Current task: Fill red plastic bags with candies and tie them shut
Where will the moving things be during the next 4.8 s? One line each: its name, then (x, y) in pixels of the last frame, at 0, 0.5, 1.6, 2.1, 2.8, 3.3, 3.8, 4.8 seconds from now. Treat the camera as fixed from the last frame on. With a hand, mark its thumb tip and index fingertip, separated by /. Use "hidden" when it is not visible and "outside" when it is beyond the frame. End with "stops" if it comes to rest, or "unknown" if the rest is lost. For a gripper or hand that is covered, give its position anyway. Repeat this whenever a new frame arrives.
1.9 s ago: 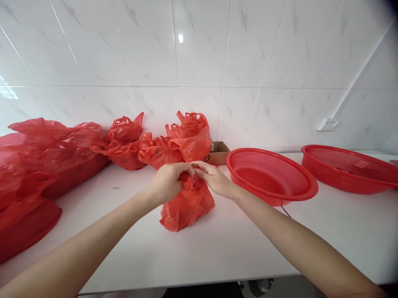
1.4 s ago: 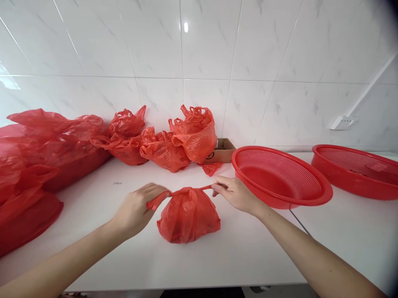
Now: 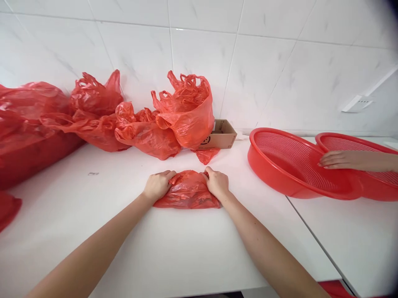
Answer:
small red plastic bag of candies: (188, 190) (189, 191) (168, 210) (60, 184) (74, 163) stops
large red bag stuffed with spare bags: (188, 114) (188, 114) (188, 114) (188, 114) (191, 119) (189, 95) (209, 132) (212, 148)
left hand: (170, 180)/(175, 179) (164, 180)/(160, 183) (161, 187)/(165, 187) (86, 153)/(96, 148) (190, 100)/(186, 94) (176, 49)/(172, 54) (211, 137)/(205, 136) (192, 125)/(190, 122)
right hand: (203, 173)/(205, 176) (212, 169)/(214, 176) (214, 168)/(215, 172) (212, 170)/(213, 173) (214, 169)/(213, 171) (214, 169)/(213, 171) (219, 158)/(214, 154) (241, 151)/(234, 148)

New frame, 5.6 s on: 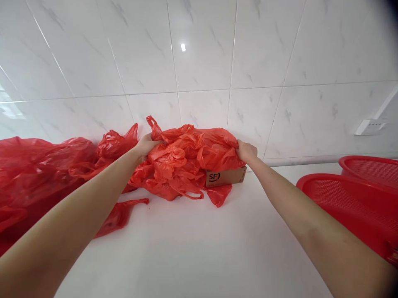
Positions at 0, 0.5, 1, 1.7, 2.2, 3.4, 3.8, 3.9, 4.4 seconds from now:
large red bag stuffed with spare bags: (211, 151) (225, 154) (242, 166) stops
crumpled bunch of empty red bags: (174, 159) (176, 158) (185, 163) (194, 167) (200, 167) (194, 174) stops
thin red plastic bag with loop handles: hidden hidden hidden hidden hidden hidden (173, 224) (185, 252) (200, 297)
left hand: (167, 136)/(168, 137) (159, 140)/(157, 137) (169, 149)/(164, 147) (166, 139)/(167, 142) (184, 161)/(174, 145) unknown
right hand: (236, 148)/(236, 147) (231, 143)/(237, 131) (204, 189)/(204, 190) (205, 181)/(204, 174) (234, 140)/(222, 137) (226, 154)/(220, 158) (213, 166)/(210, 162) (217, 175)/(207, 168) (231, 269)/(225, 248)

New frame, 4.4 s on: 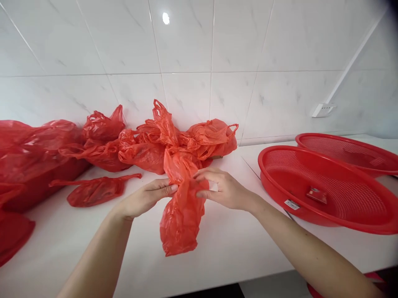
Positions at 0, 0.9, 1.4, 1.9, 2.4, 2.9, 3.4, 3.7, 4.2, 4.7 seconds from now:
thin red plastic bag with loop handles: (182, 207) (202, 222) (196, 223) (201, 215) (207, 214) (212, 244) (216, 246) (219, 247) (223, 255) (211, 242)
red plastic colander basket with sticker: (326, 187) (326, 187) (326, 187) (326, 187) (326, 187) (326, 187) (326, 187) (310, 188) (275, 184) (275, 184)
left hand: (176, 189)/(186, 188) (200, 202)/(210, 203) (167, 221)/(169, 228) (182, 210)/(186, 209) (161, 189)/(161, 193) (172, 219)/(182, 219) unknown
right hand: (201, 192)/(198, 184) (209, 224)/(204, 232) (221, 209)/(221, 214) (199, 252)/(198, 249) (240, 222)/(231, 204) (236, 264)/(215, 231) (297, 209)/(295, 192) (263, 191)/(263, 184) (248, 195)/(240, 173) (255, 185)/(250, 177)

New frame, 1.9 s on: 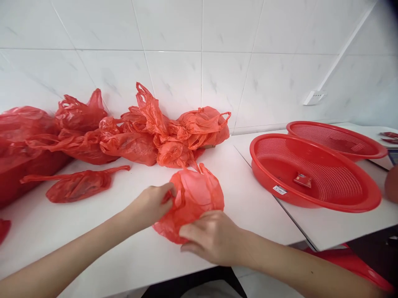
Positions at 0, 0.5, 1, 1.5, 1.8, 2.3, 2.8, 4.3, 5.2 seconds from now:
thin red plastic bag with loop handles: (190, 204) (196, 203) (202, 230) (206, 232) (208, 234) (213, 241) (201, 229) (196, 227) (190, 220)
red plastic colander basket with sticker: (312, 172) (312, 172) (312, 172) (312, 172) (298, 173) (264, 170) stops
red patterned candy packet: hidden hidden hidden hidden hidden hidden (245, 160) (205, 202) (199, 205)
left hand: (171, 201)/(175, 199) (146, 181)/(146, 185) (162, 210)/(172, 209) unknown
right hand: (186, 242)/(187, 238) (230, 208)/(221, 192) (225, 247)/(206, 218) (284, 194)/(282, 178) (252, 178)/(252, 172) (238, 182)/(231, 161) (245, 172)/(240, 165) (231, 249)/(202, 207) unknown

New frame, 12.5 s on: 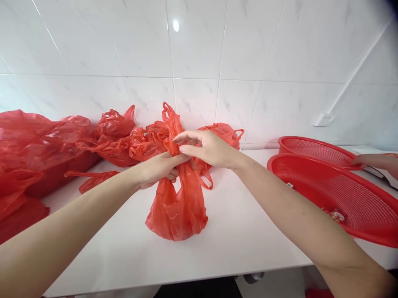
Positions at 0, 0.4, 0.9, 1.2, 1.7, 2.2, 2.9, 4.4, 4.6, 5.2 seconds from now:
thin red plastic bag with loop handles: (177, 207) (179, 203) (188, 208) (189, 208) (190, 214) (190, 208) (191, 207) (106, 199) (100, 195) (87, 192)
left hand: (194, 153)/(191, 167) (189, 167)/(185, 180) (180, 176)/(188, 173) (158, 198)/(155, 211) (177, 190)/(176, 199) (176, 197)/(174, 201) (174, 197)/(173, 201) (105, 186)/(113, 187) (98, 176)/(102, 176) (119, 190)/(125, 183)
right hand: (180, 150)/(175, 148) (191, 169)/(193, 161) (187, 176)/(183, 182) (215, 183)/(217, 193) (196, 194)/(198, 195) (206, 191)/(206, 193) (198, 197)/(201, 190) (217, 192)/(219, 193) (217, 192)/(219, 193) (221, 177)/(220, 179)

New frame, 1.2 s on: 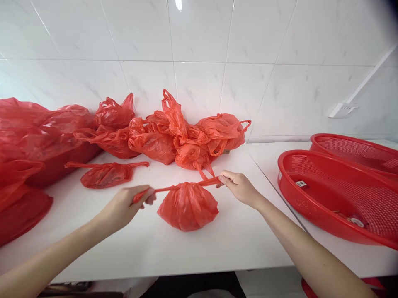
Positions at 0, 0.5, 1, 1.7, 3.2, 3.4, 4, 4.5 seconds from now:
thin red plastic bag with loop handles: (188, 206) (190, 210) (191, 203) (191, 202) (103, 193) (99, 188) (86, 184) (81, 185)
crumpled empty red plastic bag: hidden hidden hidden hidden hidden hidden (216, 123) (233, 108)
left hand: (156, 193)/(153, 207) (177, 185)/(176, 193) (177, 190)/(175, 194) (174, 191)/(174, 195) (102, 179)/(111, 180) (96, 168)/(101, 168) (119, 182)/(125, 175) (138, 170)/(141, 164)
right hand: (217, 179)/(219, 189) (197, 189)/(199, 190) (208, 185)/(208, 187) (199, 191)/(202, 184) (219, 187)/(221, 188) (219, 187)/(221, 188) (224, 172)/(223, 174) (239, 111)/(243, 99)

